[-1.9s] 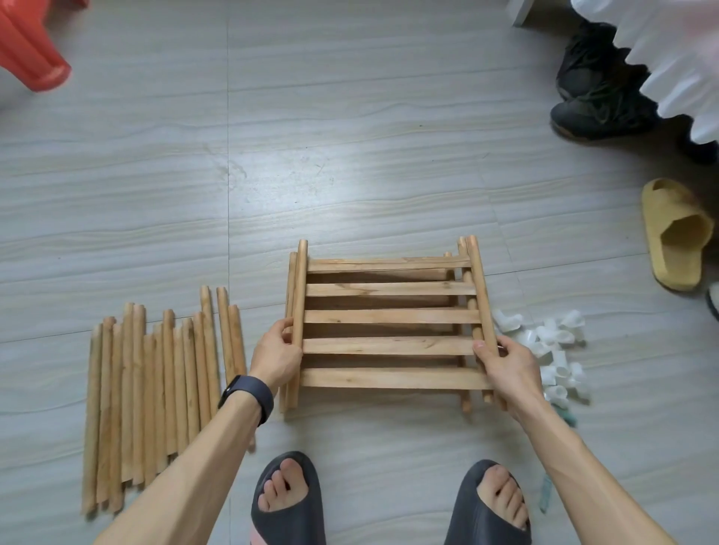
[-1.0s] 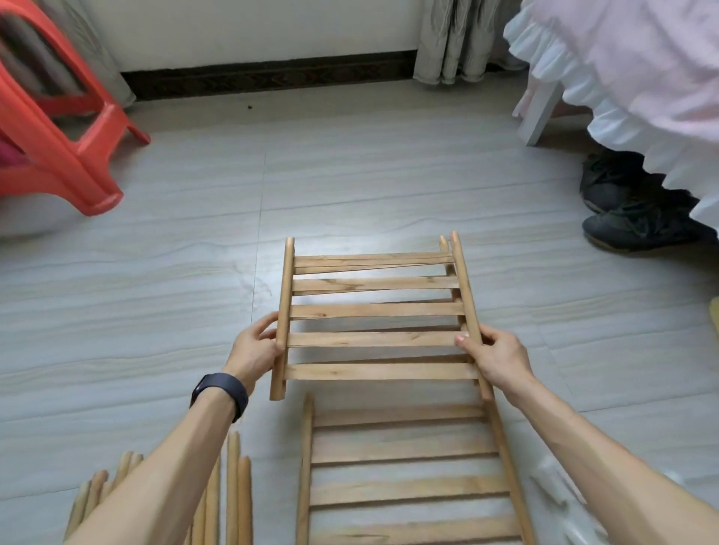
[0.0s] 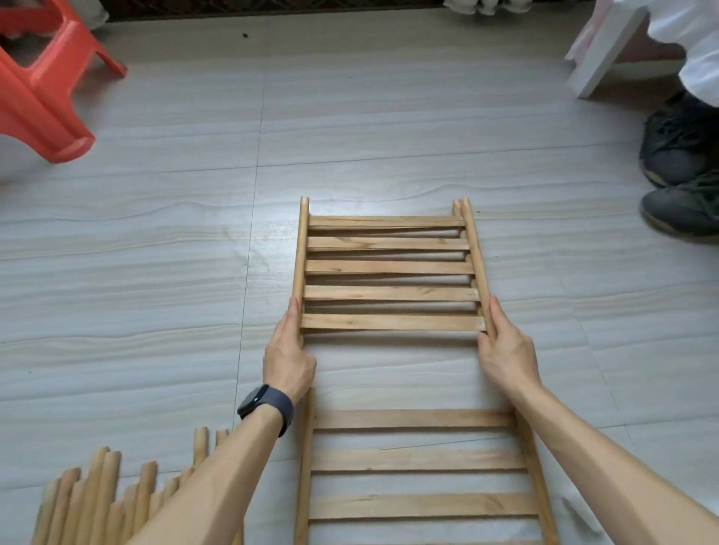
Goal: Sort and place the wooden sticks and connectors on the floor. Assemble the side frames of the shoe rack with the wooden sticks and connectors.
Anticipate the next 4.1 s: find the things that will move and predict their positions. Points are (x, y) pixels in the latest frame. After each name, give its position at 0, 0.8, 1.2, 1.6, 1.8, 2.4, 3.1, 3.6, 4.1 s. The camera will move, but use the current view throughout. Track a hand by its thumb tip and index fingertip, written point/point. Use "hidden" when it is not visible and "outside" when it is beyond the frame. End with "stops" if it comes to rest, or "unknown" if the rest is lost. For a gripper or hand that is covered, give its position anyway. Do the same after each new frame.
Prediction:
single slatted wooden panel: (421, 506) (418, 485) (413, 496) (412, 521) stops
round wooden stick: (46, 514) (46, 514) (46, 514) (46, 514) (46, 514) outside (351, 510) (429, 535) (365, 473)
white plastic connector: (610, 540) (610, 540) (610, 540) (610, 540) (610, 540) (610, 540) (610, 540) (597, 516) outside
left hand: (294, 354)/(291, 294) outside/(368, 500) outside/(343, 531) outside/(341, 529) outside/(299, 531) outside outside outside (403, 531)/(399, 509)
right hand: (484, 333)/(494, 295) outside/(533, 486) outside outside outside outside/(313, 534) outside/(508, 531) (582, 509)/(582, 493) outside

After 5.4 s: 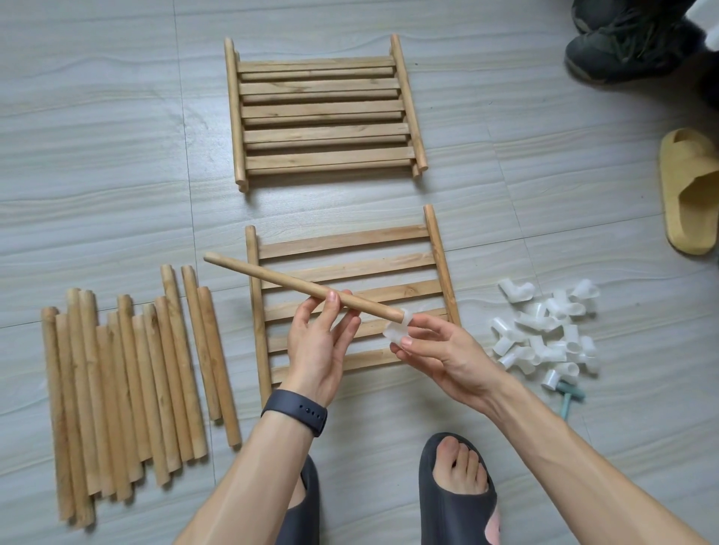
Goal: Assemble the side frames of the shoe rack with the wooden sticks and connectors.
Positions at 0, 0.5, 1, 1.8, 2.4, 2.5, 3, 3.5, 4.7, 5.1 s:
round wooden stick: (306, 287) (287, 287) (288, 290) (291, 300) (298, 308) (296, 312) (295, 296) (361, 365) (349, 366) (349, 366)
white plastic connector: (399, 329) (425, 311) (414, 314) (427, 307) (434, 310) (430, 309) (421, 306) (469, 361) (441, 349) (441, 349)
white plastic connector: (516, 291) (516, 291) (516, 291) (516, 291) (516, 291) (516, 291) (516, 291) (516, 291) (448, 275) (338, 331)
left hand: (335, 291)/(335, 291) (330, 295)/(327, 291) (330, 295)/(325, 293) (340, 304)/(334, 300) (347, 309)/(339, 307) (346, 310)/(336, 311) (347, 299)/(338, 297) (278, 358)/(270, 352) (268, 345)/(249, 325) (350, 349)/(329, 324)
right hand: (400, 344)/(397, 325) (420, 304)/(424, 306) (407, 320)/(410, 305) (418, 303)/(434, 308) (419, 308)/(439, 316) (418, 308)/(435, 315) (425, 310)/(427, 309) (482, 362)/(478, 359) (461, 290)/(459, 276) (348, 355)/(340, 346)

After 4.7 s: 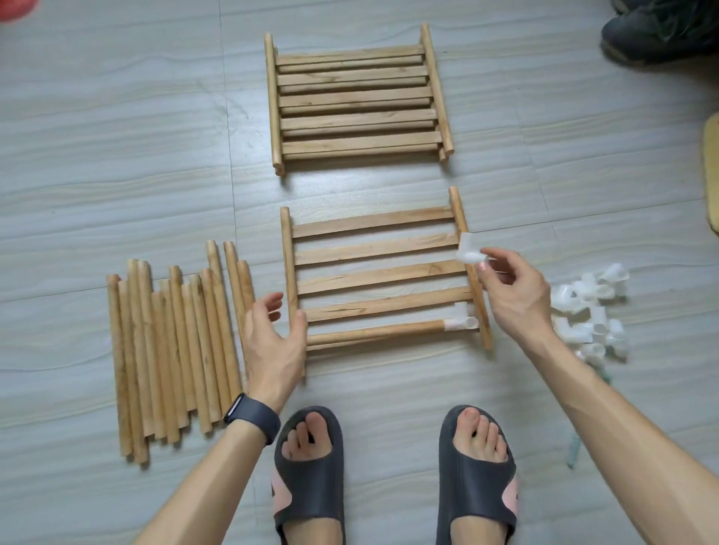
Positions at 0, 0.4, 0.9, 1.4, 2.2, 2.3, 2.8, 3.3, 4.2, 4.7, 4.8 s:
round wooden stick: (373, 333) (373, 333) (363, 334) (371, 329) (414, 364) (422, 382) (409, 381) (404, 385) (409, 379) (400, 377) (393, 377)
white plastic connector: (462, 320) (462, 320) (461, 319) (477, 332) (518, 359) (522, 375) (504, 364) (498, 372) (491, 368) (481, 367) (474, 373)
white plastic connector: (470, 252) (360, 299) (254, 326) (257, 332) (307, 360) (317, 381) (306, 390) (304, 389) (304, 383) (295, 376) (288, 372)
left hand: (299, 308)/(282, 290) (374, 312)/(355, 292) (254, 322)/(260, 325) (245, 323)/(261, 338) (297, 341)/(308, 364) (284, 341)/(292, 359) (291, 342)/(288, 338) (292, 345)/(294, 335) (409, 347)/(419, 305) (413, 328)/(441, 299) (420, 324)/(447, 304)
right hand: (482, 263)/(480, 251) (372, 318)/(364, 310) (358, 346)/(356, 321) (365, 335)/(354, 315) (400, 371)/(384, 351) (403, 388)/(391, 371) (390, 388)/(378, 374) (386, 388)/(377, 376) (484, 363)/(498, 366) (481, 368)/(491, 364) (476, 372)/(486, 369)

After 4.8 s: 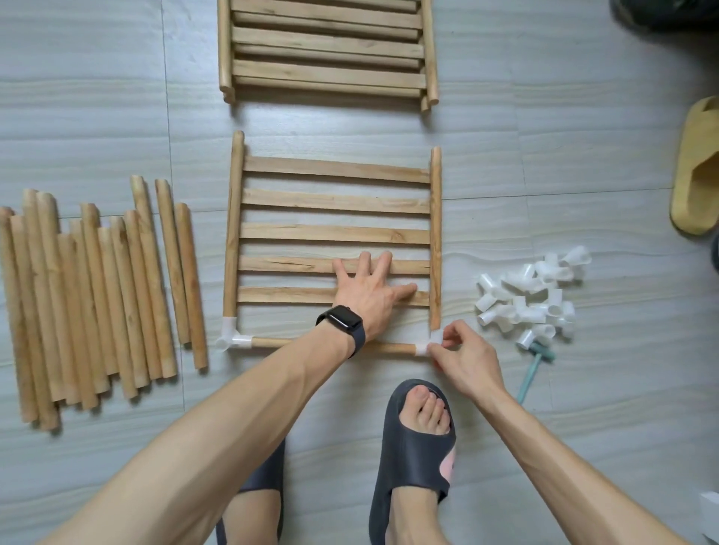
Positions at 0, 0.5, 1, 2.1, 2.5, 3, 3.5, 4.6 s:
single slatted wooden panel: (335, 234) (339, 235) (328, 242) (345, 177) (349, 149) (349, 137) (369, 127) (354, 94)
round wooden stick: (348, 346) (350, 348) (340, 347) (393, 303) (391, 290) (383, 293) (445, 280) (420, 304)
white plastic connector: (430, 345) (422, 351) (429, 350) (502, 279) (504, 265) (498, 276) (566, 257) (487, 289)
white plastic connector: (233, 337) (229, 335) (212, 334) hidden hidden hidden (357, 292) (378, 328)
left hand: (382, 294)/(413, 275) (391, 292)/(416, 277) (411, 308)/(413, 286) (502, 192)/(473, 196) (513, 177)/(481, 171) (517, 153)/(483, 156) (501, 150)/(489, 149) (481, 95)/(493, 124)
right hand: (433, 347)/(444, 345) (429, 323)/(444, 337) (439, 326)/(433, 333) (522, 234)/(469, 238) (518, 212)/(476, 226) (525, 202)/(455, 209) (586, 191)/(529, 205) (519, 204)/(447, 248)

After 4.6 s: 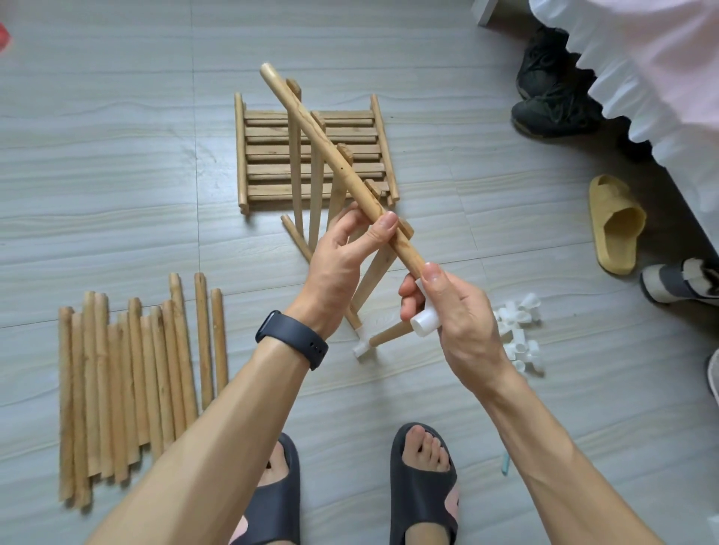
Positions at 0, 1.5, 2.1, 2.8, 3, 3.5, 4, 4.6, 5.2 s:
single slatted wooden panel: (336, 208) (337, 292) (333, 293) (333, 294) (334, 294) (334, 300) (365, 323) (340, 320) (339, 321)
round wooden stick: (391, 334) (341, 388) (324, 389) (334, 380) (335, 381) (338, 386) (357, 411) (343, 411) (351, 410)
white plastic connector: (426, 315) (422, 386) hidden hidden hidden hidden hidden (419, 409) (436, 398)
white plastic connector: (363, 347) hidden hidden (262, 387) (261, 388) (269, 397) (284, 409) (262, 421) (265, 425)
left hand: (400, 212)/(409, 225) (294, 398)/(297, 333) (254, 398)/(263, 322) (255, 380)/(265, 336) (246, 381)/(266, 328) (259, 393)/(268, 342) (278, 369)/(275, 336) (252, 386)/(249, 339) (81, 414)/(51, 407)
right hand: (432, 264)/(399, 293) (436, 351)/(429, 360) (384, 392)/(386, 324) (406, 373)/(391, 333) (412, 369)/(391, 325) (416, 365)/(395, 335) (404, 381)/(402, 357) (316, 346)/(314, 308) (324, 349)/(318, 312)

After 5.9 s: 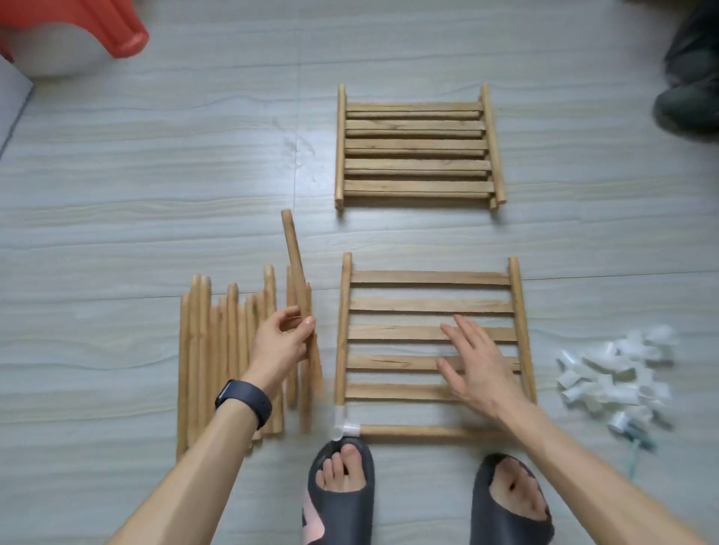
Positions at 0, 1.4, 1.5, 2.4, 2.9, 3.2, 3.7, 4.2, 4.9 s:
round wooden stick: (302, 303) (443, 347) (436, 349) (414, 355) (408, 352) (415, 348) (421, 315) (424, 284) (423, 236)
white plastic connector: (574, 367) (548, 328) (541, 332) (524, 340) (515, 344) (517, 342) (512, 372) (524, 290) (512, 234)
left hand: (311, 318)/(303, 308) (433, 362)/(441, 353) (425, 361)/(433, 352) (394, 355)/(403, 344) (384, 351)/(397, 342) (398, 348)/(412, 342) (404, 309)/(420, 313) (359, 277)/(355, 265) (358, 235)/(360, 228)
right hand: (437, 356)/(442, 321) (569, 309)/(540, 317) (558, 315)/(543, 319) (524, 342)/(525, 325) (516, 350)/(517, 329) (514, 346)/(517, 330) (505, 370)/(503, 368) (522, 294)/(524, 287) (514, 240)/(517, 235)

